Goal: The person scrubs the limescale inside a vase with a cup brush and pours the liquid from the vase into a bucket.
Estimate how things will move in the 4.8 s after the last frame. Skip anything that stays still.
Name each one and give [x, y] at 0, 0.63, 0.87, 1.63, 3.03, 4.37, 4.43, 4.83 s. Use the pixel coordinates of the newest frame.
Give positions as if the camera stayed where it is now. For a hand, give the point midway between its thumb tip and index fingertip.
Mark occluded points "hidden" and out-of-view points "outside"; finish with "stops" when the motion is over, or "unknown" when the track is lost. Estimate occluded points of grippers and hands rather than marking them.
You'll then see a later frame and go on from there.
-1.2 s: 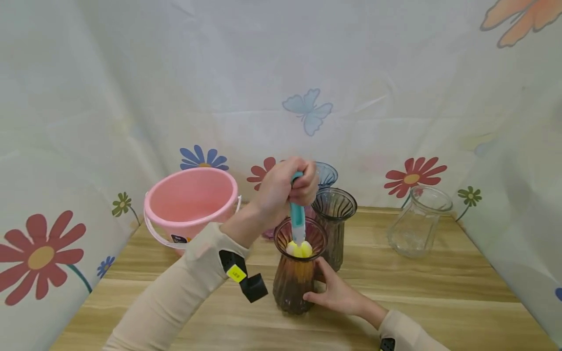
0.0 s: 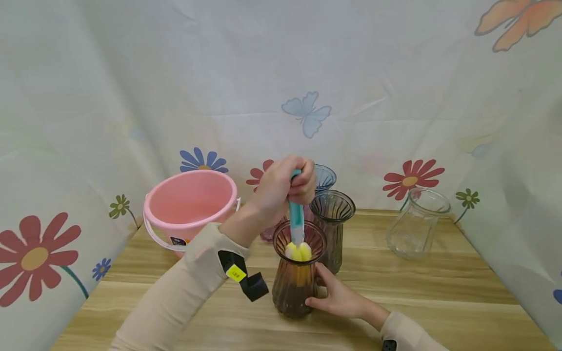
yellow sponge cup brush with teal handle: [298, 234] [302, 259] [302, 258] [301, 224] [303, 247] [302, 259] [303, 256] [299, 230]
left hand: [305, 175] [313, 207] [313, 210] [310, 163] [312, 189] [312, 206] [311, 201] [304, 168]

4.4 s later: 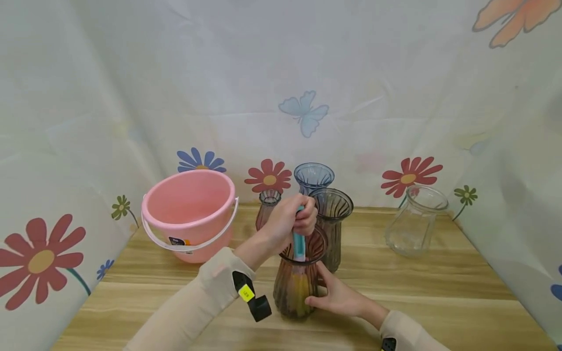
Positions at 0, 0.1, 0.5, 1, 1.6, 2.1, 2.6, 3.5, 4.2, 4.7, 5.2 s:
yellow sponge cup brush with teal handle: [299, 257] [300, 255] [295, 229] [301, 258] [301, 260] [299, 230] [298, 235] [305, 260] [301, 228] [305, 258] [302, 252]
left hand: [309, 205] [308, 200] [300, 167] [311, 206] [310, 206] [304, 167] [304, 180] [318, 210] [308, 169] [317, 209] [315, 194]

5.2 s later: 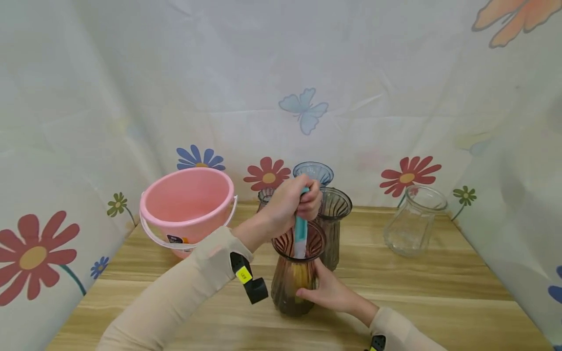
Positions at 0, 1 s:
yellow sponge cup brush with teal handle: [299, 249] [274, 155]
left hand: [312, 191] [276, 53]

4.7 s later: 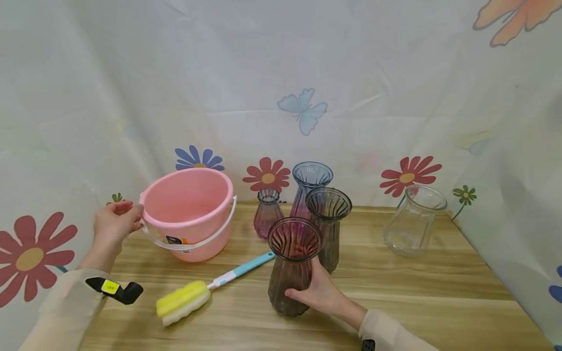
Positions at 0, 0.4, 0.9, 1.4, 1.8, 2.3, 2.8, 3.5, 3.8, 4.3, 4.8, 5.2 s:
red and gray ribbed glass vase: [292, 269] [284, 261] [251, 201] [237, 171] [242, 166] [244, 164] [236, 162] [231, 195] [242, 229] [288, 267] [343, 276] [378, 254]
left hand: [146, 202] [151, 204] [151, 203] [151, 203] [150, 203] [151, 204] [150, 202] [227, 207] [250, 240] [291, 270] [334, 275] [325, 276]
right hand: [295, 262] [288, 256] [261, 203] [241, 173] [241, 167] [243, 173] [239, 165] [239, 191] [250, 225] [294, 260] [344, 268] [378, 245]

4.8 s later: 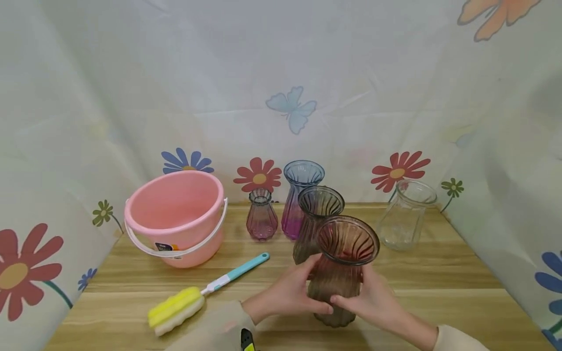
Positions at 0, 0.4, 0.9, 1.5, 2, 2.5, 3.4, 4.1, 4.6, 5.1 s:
red and gray ribbed glass vase: [339, 275] [373, 252] [361, 223] [354, 210] stops
clear glass vase: [405, 215] [405, 215] [405, 215] [405, 215] [405, 215] [405, 215] [407, 215] [408, 222] [397, 251] [365, 272]
left hand: [329, 274] [321, 275] [305, 276] [301, 273] [302, 274] [306, 274] [346, 268] [363, 265] [376, 260] [364, 267]
right hand: [339, 267] [373, 242] [364, 218] [357, 206] [359, 205] [388, 209] [413, 202] [414, 210] [404, 238] [373, 260]

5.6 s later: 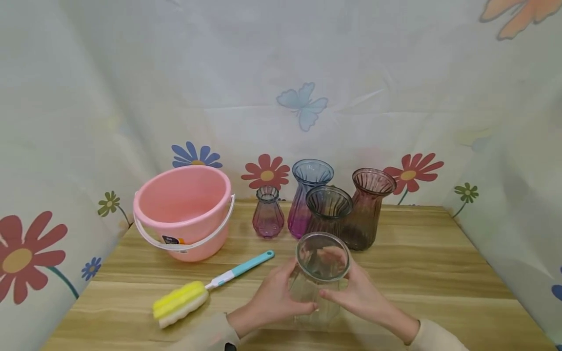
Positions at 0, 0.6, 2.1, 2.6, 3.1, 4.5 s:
yellow sponge cup brush with teal handle: [217, 282] [217, 282] [191, 284] [219, 258] [234, 210] [295, 259]
clear glass vase: [318, 283] [296, 273] stops
left hand: [318, 276] [297, 267] [274, 254] [277, 233] [271, 157] [302, 201]
right hand: [324, 267] [302, 258] [305, 267] stops

